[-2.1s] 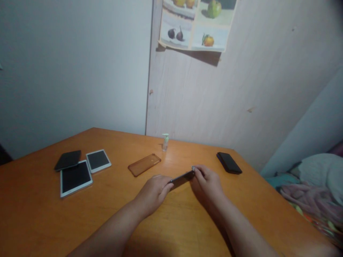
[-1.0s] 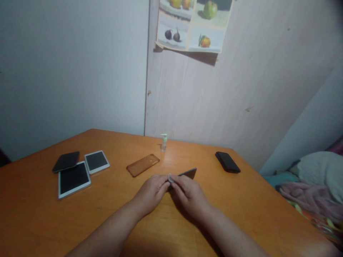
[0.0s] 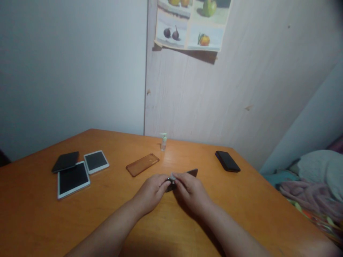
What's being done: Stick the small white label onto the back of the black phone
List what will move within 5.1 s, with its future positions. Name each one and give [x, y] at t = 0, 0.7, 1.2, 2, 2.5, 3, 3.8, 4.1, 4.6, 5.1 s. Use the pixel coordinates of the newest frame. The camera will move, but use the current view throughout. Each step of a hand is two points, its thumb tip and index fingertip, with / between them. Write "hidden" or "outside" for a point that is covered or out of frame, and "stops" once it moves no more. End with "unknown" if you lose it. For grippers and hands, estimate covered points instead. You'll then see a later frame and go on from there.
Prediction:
black smartphone: [183, 176] [178, 178] [177, 177] [180, 178] [180, 180] [175, 178] [173, 179] stops
small white wipe: [173, 177] [193, 175] [191, 177] [193, 177] [195, 176] [191, 177] [187, 178] hidden hidden hidden
left hand: [170, 183]/[174, 184] [169, 179]/[168, 185] [167, 178]/[166, 185] [169, 181]/[170, 186] [170, 182]/[173, 185] [166, 177]/[168, 174] [168, 191]/[163, 181] stops
right hand: [177, 182]/[170, 177] [194, 172]/[193, 178] [193, 176]/[194, 181] unknown

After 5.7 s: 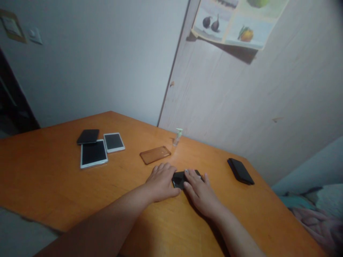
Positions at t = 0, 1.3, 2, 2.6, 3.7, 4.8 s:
right hand: [186, 184]/[184, 173] [186, 191]/[184, 178] [197, 196]/[191, 180] [195, 201]/[184, 183] [190, 187]/[187, 175] [189, 178]/[188, 169]

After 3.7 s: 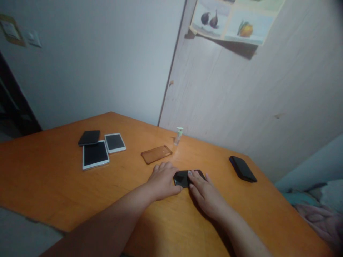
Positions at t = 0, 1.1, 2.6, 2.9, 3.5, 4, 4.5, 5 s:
small white wipe: hidden hidden [181, 181] [185, 179] [191, 180] [191, 180] [198, 171] [197, 172]
left hand: [181, 188]/[179, 175] [180, 188]/[179, 168] [177, 188]/[179, 173] stops
right hand: [192, 186]/[188, 174] [190, 176]/[190, 168] [188, 196]/[181, 183] [191, 195]/[185, 181] [195, 195]/[189, 182] [193, 195]/[187, 182] [197, 185]/[195, 174] [194, 184]/[193, 174]

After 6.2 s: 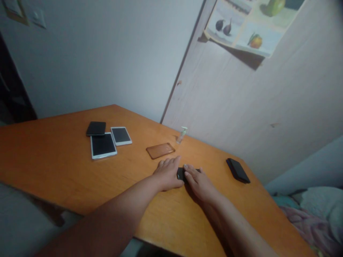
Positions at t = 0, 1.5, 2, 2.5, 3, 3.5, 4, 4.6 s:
black smartphone: [184, 173] [194, 170] [191, 167] [187, 163] [192, 164] [186, 168] [188, 168] [191, 165]
small white wipe: hidden [207, 166] [199, 163] [191, 160] [184, 157] [193, 157] [200, 160] [186, 161]
left hand: [183, 182]/[181, 157] [187, 173]/[181, 175] [184, 168]/[183, 170] [182, 162]/[177, 168] [183, 162]/[176, 169] [184, 164]/[178, 170] [184, 163]/[177, 170] [183, 161]/[177, 169]
right hand: [185, 175]/[182, 168] [202, 184]/[201, 167] unknown

